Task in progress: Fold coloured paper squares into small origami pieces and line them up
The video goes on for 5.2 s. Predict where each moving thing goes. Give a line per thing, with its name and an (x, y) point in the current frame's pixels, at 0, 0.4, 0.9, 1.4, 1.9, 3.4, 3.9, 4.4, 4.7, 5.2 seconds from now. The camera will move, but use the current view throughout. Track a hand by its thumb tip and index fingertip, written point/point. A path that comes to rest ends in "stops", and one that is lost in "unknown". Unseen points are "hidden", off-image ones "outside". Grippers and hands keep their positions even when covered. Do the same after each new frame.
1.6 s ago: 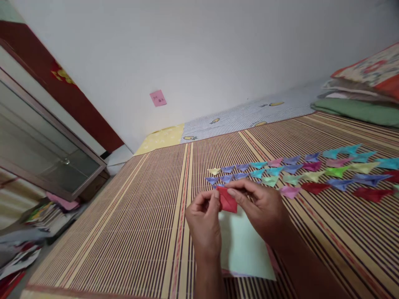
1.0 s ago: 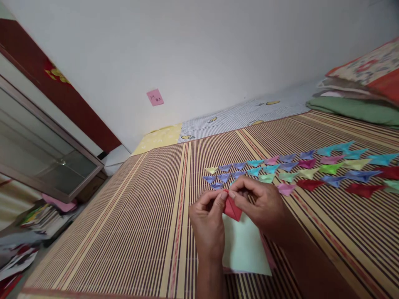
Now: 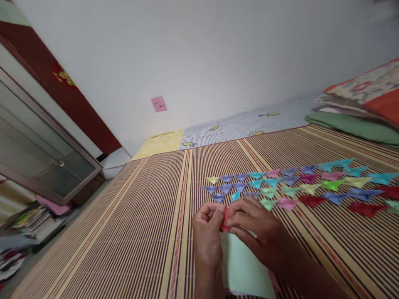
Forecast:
red origami paper: (225, 219) (232, 219) (231, 219) (232, 220) (233, 221) (230, 213) (234, 209) (238, 207) (241, 214) (242, 211)
left hand: (226, 204)/(224, 212) (231, 208)/(229, 214) (231, 209)/(233, 217) (232, 211)/(235, 221) (233, 211)/(235, 222) (225, 205)/(229, 213) (238, 209)/(231, 205) (234, 207)/(239, 220) (235, 207)/(242, 221) (235, 206)/(241, 216)
right hand: (231, 222)/(228, 231) (236, 216)/(237, 226) (237, 217)/(239, 226) (236, 217)/(241, 225) (236, 217)/(238, 223) (238, 211)/(239, 225) (237, 204)/(238, 214) (237, 205)/(236, 207) (241, 206)/(236, 207) (241, 201)/(241, 207)

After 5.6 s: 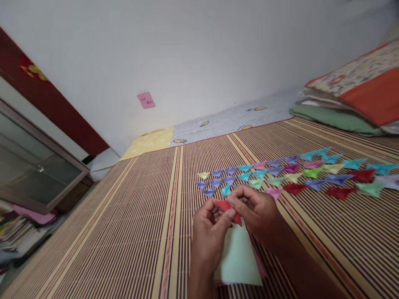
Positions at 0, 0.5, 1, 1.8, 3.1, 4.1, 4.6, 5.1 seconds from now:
red origami paper: (229, 208) (223, 209) (224, 207) (221, 203) (230, 214) hidden hidden hidden
left hand: (233, 205)/(229, 213) (220, 198)/(223, 214) (226, 200)/(231, 212) (219, 196)/(227, 203) (244, 223)/(239, 228) unknown
right hand: (228, 196)/(231, 206) (226, 201)/(225, 205) (229, 196)/(227, 199) (227, 198)/(229, 206) (237, 208)/(237, 213) unknown

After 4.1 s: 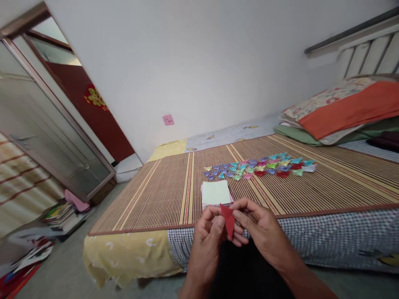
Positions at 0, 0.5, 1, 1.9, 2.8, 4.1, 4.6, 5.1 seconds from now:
red origami paper: (228, 221) (217, 222) (218, 227) (219, 218) (220, 218) (220, 221) stops
left hand: (224, 213)/(229, 218) (222, 222)/(222, 205) (218, 226)/(213, 209) (222, 224)/(218, 216) (222, 226)/(222, 224) (219, 221)/(217, 225) (220, 217)/(220, 219) (222, 219)/(222, 220)
right hand: (231, 208)/(230, 214) (230, 217)/(230, 212) (232, 226)/(218, 228) (229, 221)/(225, 224) (227, 221)/(227, 229) (225, 219)/(230, 230) (227, 216)/(230, 222) (227, 216)/(229, 227)

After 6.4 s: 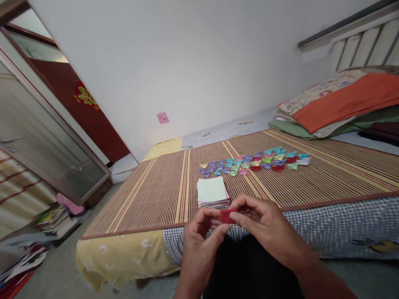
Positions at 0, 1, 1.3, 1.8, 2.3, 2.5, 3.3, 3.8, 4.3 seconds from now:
red origami paper: (227, 217) (217, 214) (218, 215) (218, 215) (217, 213) (218, 214) (216, 212) stops
left hand: (229, 221)/(226, 219) (217, 216)/(213, 205) (215, 215)/(214, 209) (217, 223)/(218, 216) (215, 216)/(210, 209) (215, 216)/(211, 212) (213, 219)/(214, 222) (212, 214)/(210, 220) (213, 211)/(207, 208)
right hand: (228, 213)/(230, 216) (232, 215)/(224, 221) (230, 219)/(220, 221) (228, 219)/(224, 223) (227, 217)/(227, 224) (226, 218)/(226, 225) (221, 214)/(223, 220) (217, 211)/(220, 208) (219, 210)/(219, 219)

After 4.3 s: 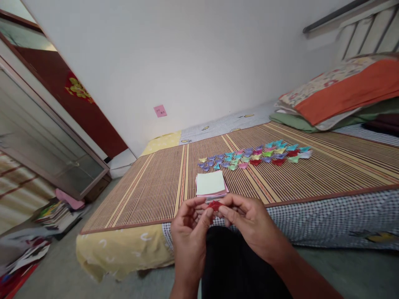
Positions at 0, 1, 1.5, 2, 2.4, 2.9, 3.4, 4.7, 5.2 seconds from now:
red origami paper: (214, 206) (217, 215) (206, 171) (208, 161) (207, 161) (210, 165) stops
left hand: (212, 207)/(206, 203) (218, 212)/(217, 227) (205, 171)/(204, 181) (209, 160)/(209, 164) (204, 159)/(205, 161) (209, 161)/(209, 165) (210, 161)/(210, 163) (213, 165)/(213, 165) (211, 161)/(213, 164)
right hand: (218, 205)/(218, 214) (219, 212)/(221, 225) (207, 172)/(209, 178) (210, 161)/(210, 166) (209, 162)/(209, 166) (213, 162)/(211, 165) (216, 159)/(217, 163) (215, 161)/(212, 163) (215, 162)/(213, 164)

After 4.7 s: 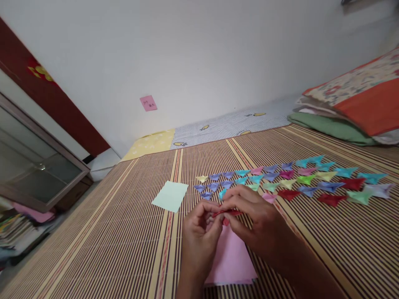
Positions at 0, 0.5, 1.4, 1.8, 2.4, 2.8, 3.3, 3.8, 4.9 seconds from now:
red origami paper: (226, 216) (223, 214) (222, 212) (220, 213) (217, 214) (218, 213) (220, 216) hidden outside
left hand: (224, 213)/(223, 215) (221, 208)/(225, 212) (215, 208)/(216, 210) (213, 204)/(214, 213) (221, 211)/(228, 211) (220, 213)/(226, 219) (216, 211)/(222, 218) (217, 214)/(222, 214) (207, 208)/(203, 202)
right hand: (229, 209)/(222, 214) (228, 209)/(227, 217) (228, 205)/(227, 215) (226, 207)/(228, 218) (226, 207)/(227, 216) (227, 210)/(225, 217) (226, 207)/(220, 212) (222, 210)/(217, 217) outside

